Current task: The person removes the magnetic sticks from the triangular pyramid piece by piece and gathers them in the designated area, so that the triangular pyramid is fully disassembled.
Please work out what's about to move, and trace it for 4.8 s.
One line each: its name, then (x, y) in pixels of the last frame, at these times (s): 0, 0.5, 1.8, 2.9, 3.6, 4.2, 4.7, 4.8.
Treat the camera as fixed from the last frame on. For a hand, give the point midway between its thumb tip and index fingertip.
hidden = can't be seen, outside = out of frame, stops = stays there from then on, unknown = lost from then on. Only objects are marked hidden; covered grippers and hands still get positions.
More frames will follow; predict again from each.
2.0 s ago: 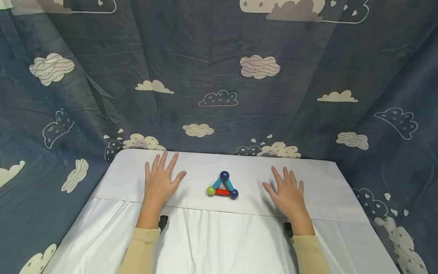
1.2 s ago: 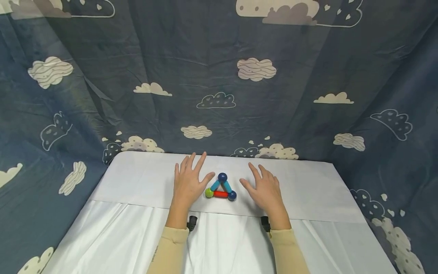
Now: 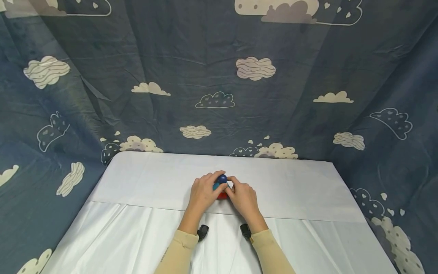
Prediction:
magnetic stick-and-ball pyramid: (222, 190) (221, 192) (218, 191) (222, 192) (225, 192) (229, 195) stops
dark blue magnetic ball: (222, 179) (219, 178) (198, 179) (200, 182) (201, 184) (210, 188) stops
light blue magnetic stick: (216, 186) hidden (204, 191) (206, 191) (209, 192) (217, 197) stops
red magnetic stick: hidden hidden (208, 180) (210, 182) (212, 182) (221, 187) stops
dark blue magnetic ball: hidden hidden (216, 180) (221, 180) (223, 180) (231, 184) stops
left hand: (232, 177) (229, 176) (207, 178) (206, 180) (208, 183) (218, 187) stops
right hand: (231, 182) (231, 184) (245, 186) (256, 204) (256, 189) (242, 180) (232, 182) (232, 183)

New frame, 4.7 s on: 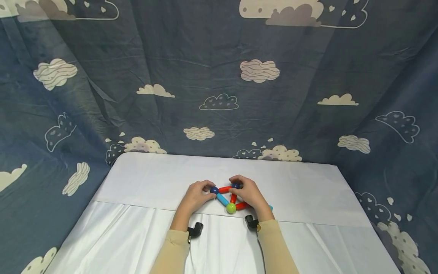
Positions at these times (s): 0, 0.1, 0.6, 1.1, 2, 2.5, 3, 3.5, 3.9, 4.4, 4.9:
magnetic stick-and-ball pyramid: (233, 200) (233, 200) (233, 202) (233, 203) (234, 201) (238, 195) (245, 187) stops
dark blue magnetic ball: (214, 191) (214, 191) (213, 195) (213, 195) (212, 196) (215, 197) (220, 196) stops
light blue magnetic stick: (222, 199) (222, 199) (222, 202) (222, 202) (223, 202) (228, 201) (232, 199) stops
left hand: (223, 190) (223, 191) (227, 197) (227, 197) (228, 199) (232, 199) (236, 197) (237, 197) (233, 197) stops
right hand: (235, 184) (235, 185) (231, 189) (231, 189) (233, 186) (242, 183) (243, 193) (242, 197) stops

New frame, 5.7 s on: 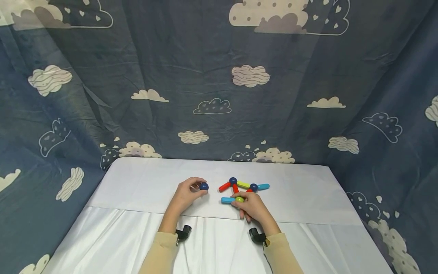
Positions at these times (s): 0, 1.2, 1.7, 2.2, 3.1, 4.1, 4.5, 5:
dark blue magnetic ball: (204, 186) (149, 166) (150, 170) (150, 171) hidden (151, 172) stops
left hand: (213, 186) (157, 164) (157, 170) (158, 171) (158, 161) (230, 197) (229, 200) (229, 203)

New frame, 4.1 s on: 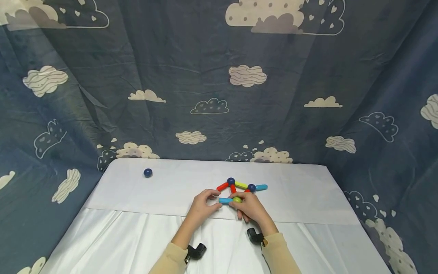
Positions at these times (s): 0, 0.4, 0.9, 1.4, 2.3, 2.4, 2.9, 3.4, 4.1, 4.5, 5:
light blue magnetic stick: (225, 201) (222, 202) (224, 205) (218, 195) (196, 163) (196, 160) (193, 159) (194, 167) stops
left hand: (228, 197) (227, 200) (227, 203) (222, 194) (200, 164) (199, 160) (197, 159) (198, 166) (196, 163) (202, 166) (218, 186)

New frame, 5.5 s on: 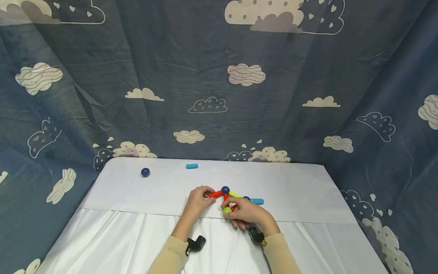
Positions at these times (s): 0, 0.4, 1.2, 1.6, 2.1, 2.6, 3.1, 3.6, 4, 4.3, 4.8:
magnetic stick-and-ball pyramid: (233, 197) (232, 210) (232, 215) (233, 219) stops
red magnetic stick: (216, 194) (218, 198) (219, 199) (215, 194) (212, 186) (197, 167) (193, 169) stops
dark blue magnetic ball: (225, 190) (228, 194) (230, 197) stops
left hand: (222, 195) (224, 198) (224, 198) (221, 194) (216, 184) (201, 165) (197, 168) (195, 169) (196, 167) (206, 171) (230, 194)
right hand: (229, 211) (234, 193) (235, 196) (234, 198) (233, 199) (234, 199) (234, 199) (234, 199) (234, 199) (234, 199) (238, 202)

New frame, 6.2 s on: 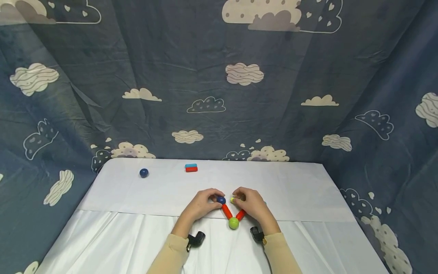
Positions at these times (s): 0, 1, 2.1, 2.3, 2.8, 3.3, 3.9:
magnetic stick-and-ball pyramid: (235, 217) (233, 190) (235, 191) stops
dark blue magnetic ball: (221, 200) (212, 193) (214, 196) (212, 195) (199, 183) (171, 174) (155, 176)
left hand: (229, 199) (221, 191) (224, 194) (222, 194) (208, 182) (179, 173) (161, 176)

